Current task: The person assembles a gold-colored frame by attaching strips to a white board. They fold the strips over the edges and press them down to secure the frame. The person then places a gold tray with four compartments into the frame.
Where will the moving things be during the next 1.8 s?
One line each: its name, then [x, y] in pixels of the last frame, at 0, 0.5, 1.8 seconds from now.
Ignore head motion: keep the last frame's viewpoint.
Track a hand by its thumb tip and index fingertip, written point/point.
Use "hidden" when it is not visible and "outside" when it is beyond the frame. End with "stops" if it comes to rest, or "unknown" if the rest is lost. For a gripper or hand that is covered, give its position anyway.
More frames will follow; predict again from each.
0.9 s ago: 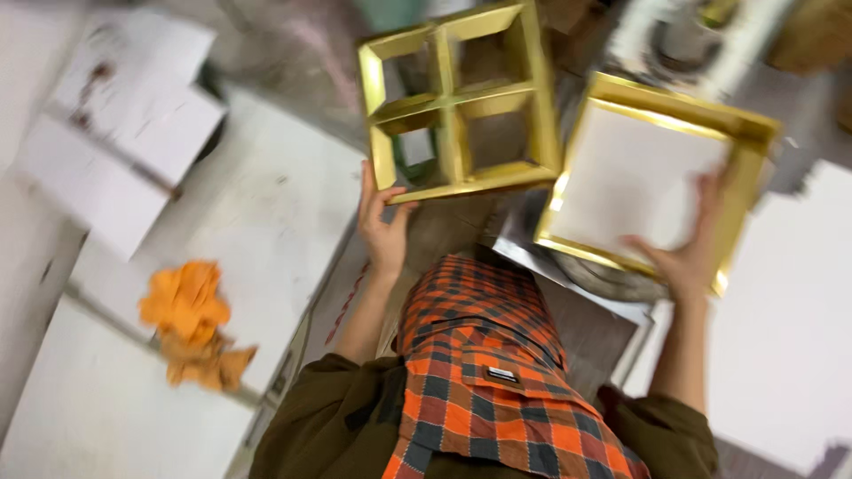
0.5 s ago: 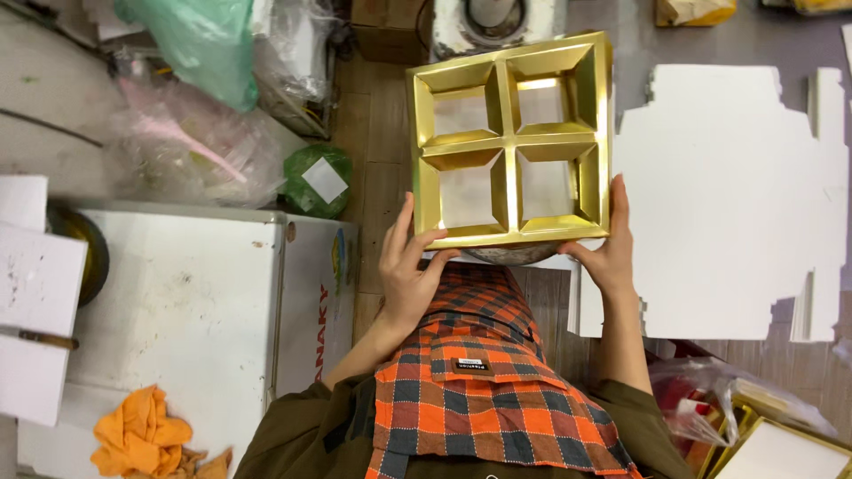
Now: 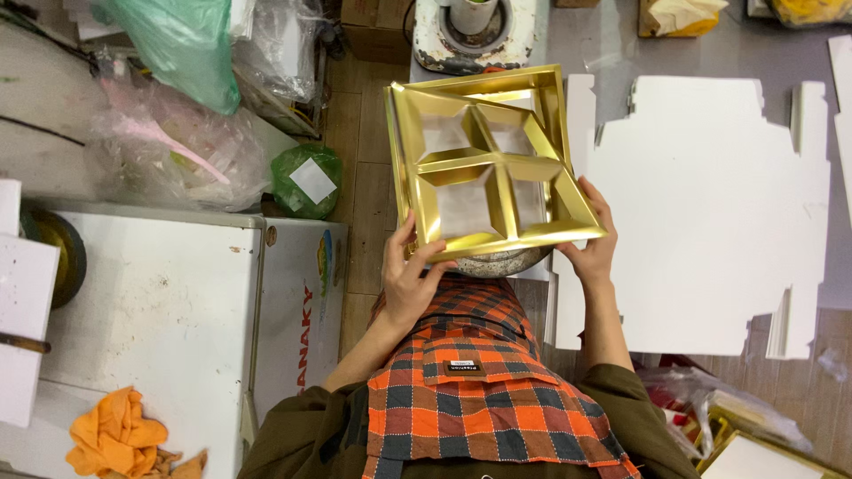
gold four-compartment tray: [495, 162] [507, 175] [486, 160]
gold box frame with white base: [482, 149] [500, 163] [489, 159]
left hand: [455, 263]/[442, 244] [460, 269]/[442, 239] [481, 230]/[476, 143]
right hand: [555, 243]/[578, 193] [564, 261]/[600, 215] [498, 237]/[483, 159]

